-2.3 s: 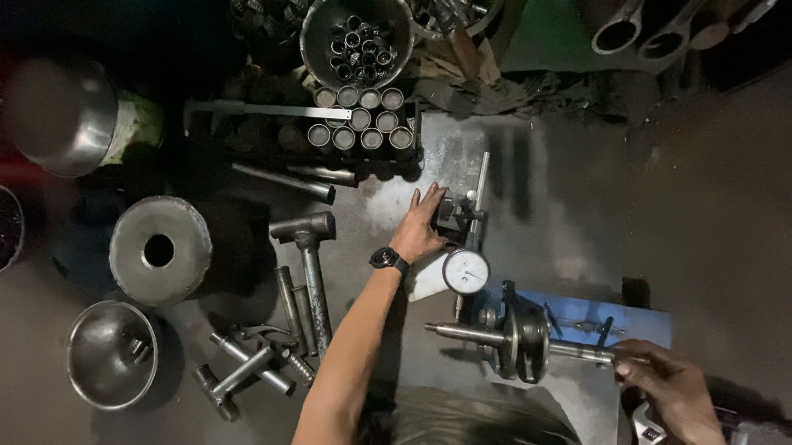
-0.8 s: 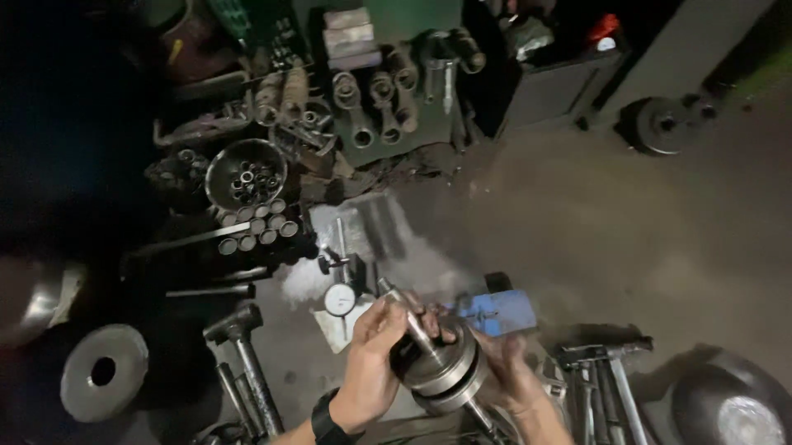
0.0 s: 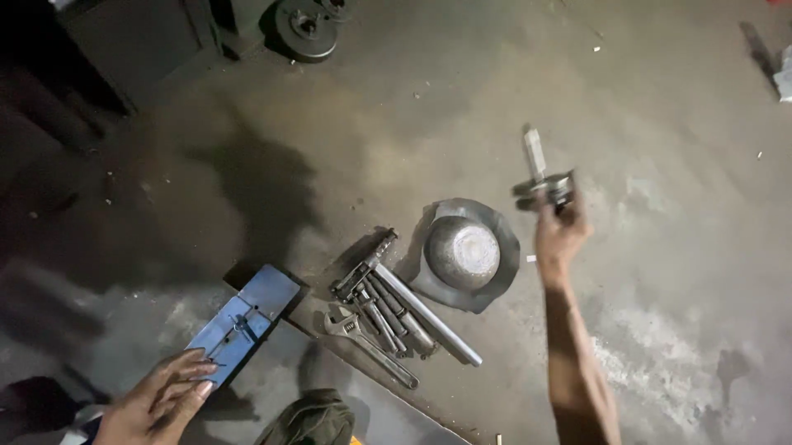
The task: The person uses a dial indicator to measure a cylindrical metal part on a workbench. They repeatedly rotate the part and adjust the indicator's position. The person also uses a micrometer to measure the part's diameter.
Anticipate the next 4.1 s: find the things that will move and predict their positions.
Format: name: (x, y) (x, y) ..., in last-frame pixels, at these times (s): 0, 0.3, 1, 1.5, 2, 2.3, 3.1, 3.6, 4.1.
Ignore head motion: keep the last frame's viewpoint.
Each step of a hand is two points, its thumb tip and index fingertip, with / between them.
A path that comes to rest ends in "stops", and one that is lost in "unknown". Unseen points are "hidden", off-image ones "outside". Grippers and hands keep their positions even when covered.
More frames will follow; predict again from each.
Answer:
steel crankshaft: (544, 189) (489, 235) (155, 442) outside outside (139, 442) (162, 421) (156, 425) (165, 419)
left hand: (203, 383)/(195, 354) (205, 393)/(201, 359) outside outside outside outside outside outside outside
right hand: (543, 194)/(573, 168) (504, 230)/(529, 216) (242, 398)/(205, 340) outside/(104, 430) (145, 427)/(133, 421) (181, 377)/(171, 344) (227, 330)/(243, 334) (232, 341)/(242, 335) (240, 320)/(263, 329)

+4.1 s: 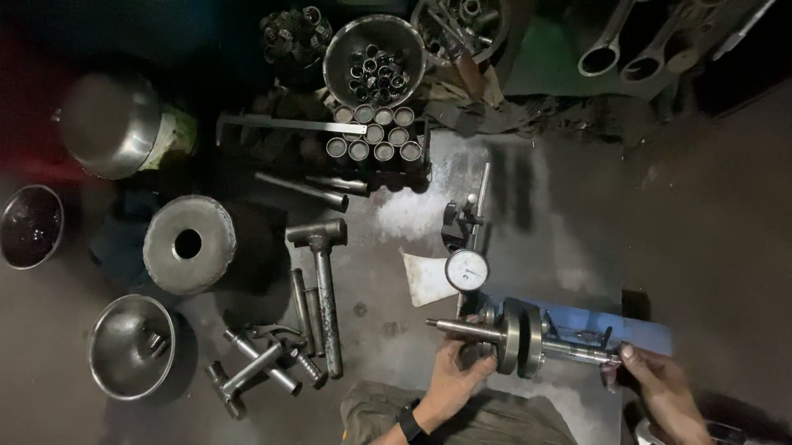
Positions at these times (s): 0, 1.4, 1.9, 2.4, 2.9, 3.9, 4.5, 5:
steel crankshaft: (521, 339) (519, 342) (515, 409) outside outside hidden (548, 373) (534, 356)
left hand: (493, 361)/(480, 322) (486, 356)/(479, 323) (466, 336)/(494, 349) (723, 439)/(709, 411) (634, 425)/(632, 372) outside/(645, 429) (485, 367)/(488, 366) (475, 353)/(479, 349)
right hand: (622, 351)/(614, 370) (614, 355)/(616, 371) outside/(585, 439) outside/(638, 415) outside unknown

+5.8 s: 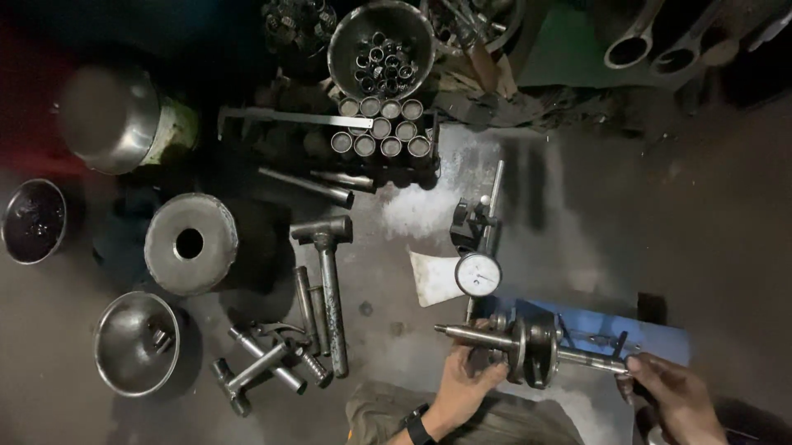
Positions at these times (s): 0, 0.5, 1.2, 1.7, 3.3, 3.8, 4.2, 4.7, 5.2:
micrometer: hidden hidden hidden hidden hidden outside outside outside (784, 421)
right hand: (633, 361)/(632, 370) (633, 373)/(630, 365) (653, 357)/(633, 350) (632, 374)/(629, 367) (754, 53)/(776, 43) (768, 43)/(774, 53) outside outside outside

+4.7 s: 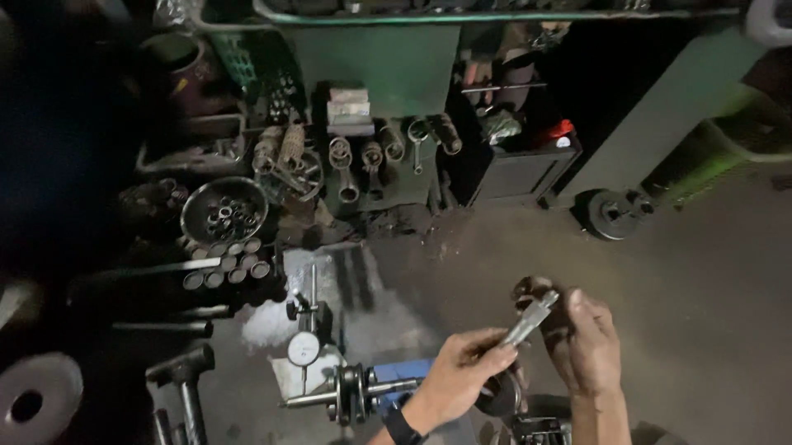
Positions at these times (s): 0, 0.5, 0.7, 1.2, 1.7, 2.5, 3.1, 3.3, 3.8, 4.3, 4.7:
micrometer: (514, 344) (502, 370) (507, 361) (495, 371) (482, 364) (476, 361) (478, 360) (479, 367) (471, 360) (449, 352) (451, 353)
left hand: (512, 354)/(524, 352) (501, 392)/(494, 377) (515, 408)/(523, 406) (497, 403)/(509, 409) (489, 400)/(499, 407) (493, 396)/(501, 415) (495, 396)/(504, 415) (494, 396)/(503, 413) (495, 401)/(500, 393) (471, 385)/(482, 394) (470, 385)/(481, 391)
right hand: (572, 290)/(547, 291) (533, 342)/(512, 332) (528, 324)/(508, 315) (602, 325)/(551, 295) (628, 330)/(574, 312) (524, 310)/(480, 290) (519, 304)/(487, 286) (527, 327)/(502, 305) (472, 332)/(464, 322) (440, 321)/(436, 328) (444, 331)/(443, 319)

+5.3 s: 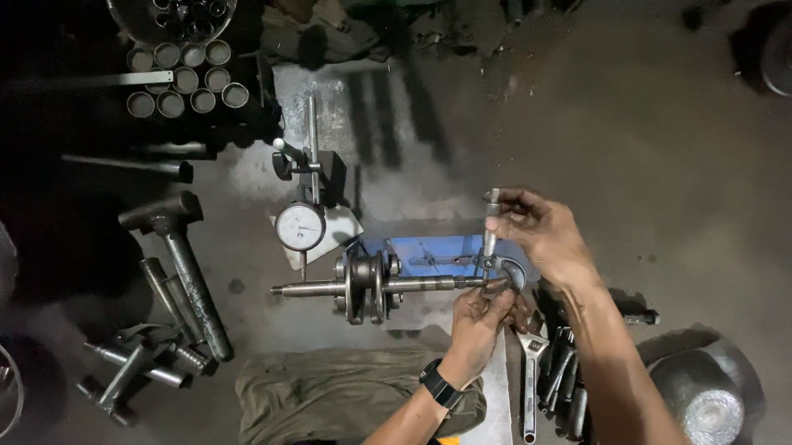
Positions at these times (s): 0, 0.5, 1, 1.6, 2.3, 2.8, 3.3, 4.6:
micrometer: (493, 252) (491, 253) (492, 252) (490, 250) (487, 249) (487, 250) (487, 251) (539, 248)
left hand: (512, 293)/(521, 302) (512, 294)/(519, 298) (511, 294)/(518, 294) (508, 291)/(514, 293) (507, 291)/(514, 292) (506, 292)/(512, 281) (509, 292)/(514, 287) (422, 296)/(428, 268)
right hand: (491, 228)/(492, 200) (492, 221)/(491, 192) (492, 223)/(492, 190) (488, 222)/(490, 191) (488, 220)/(487, 184) (484, 216)/(487, 183) (486, 213)/(488, 182) (560, 206)/(544, 204)

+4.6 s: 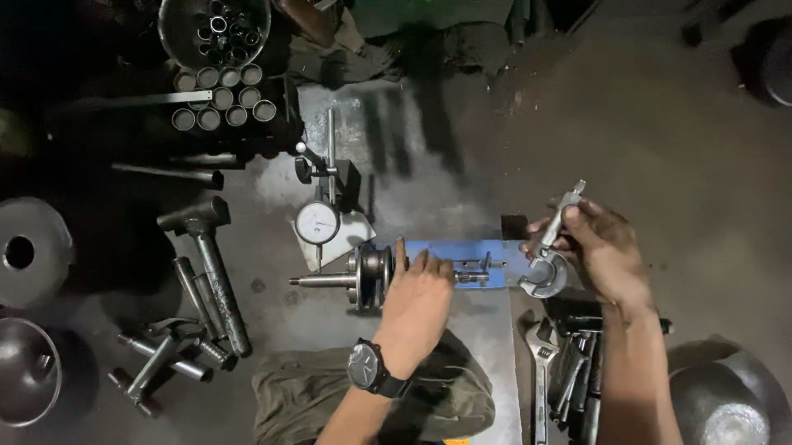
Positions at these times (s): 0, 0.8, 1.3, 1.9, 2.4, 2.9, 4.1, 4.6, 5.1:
micrometer: (548, 247) (527, 249) (496, 254) (495, 251) (492, 252) (529, 241) (491, 249) stops
left hand: (436, 293)/(442, 267) (442, 288)/(451, 275) (445, 289)/(457, 275) (443, 290)/(461, 270) (470, 289)/(467, 271) (475, 288)/(469, 267) (472, 285)/(467, 261) (471, 288)/(465, 272) (471, 288)/(463, 277)
right hand: (567, 206)/(552, 206) (543, 213)/(532, 212) (493, 220)/(491, 217) (489, 219)/(488, 219) (489, 218)/(486, 213) (557, 209)/(531, 207) (503, 217)/(481, 222) (504, 214)/(487, 224) (499, 216)/(487, 229)

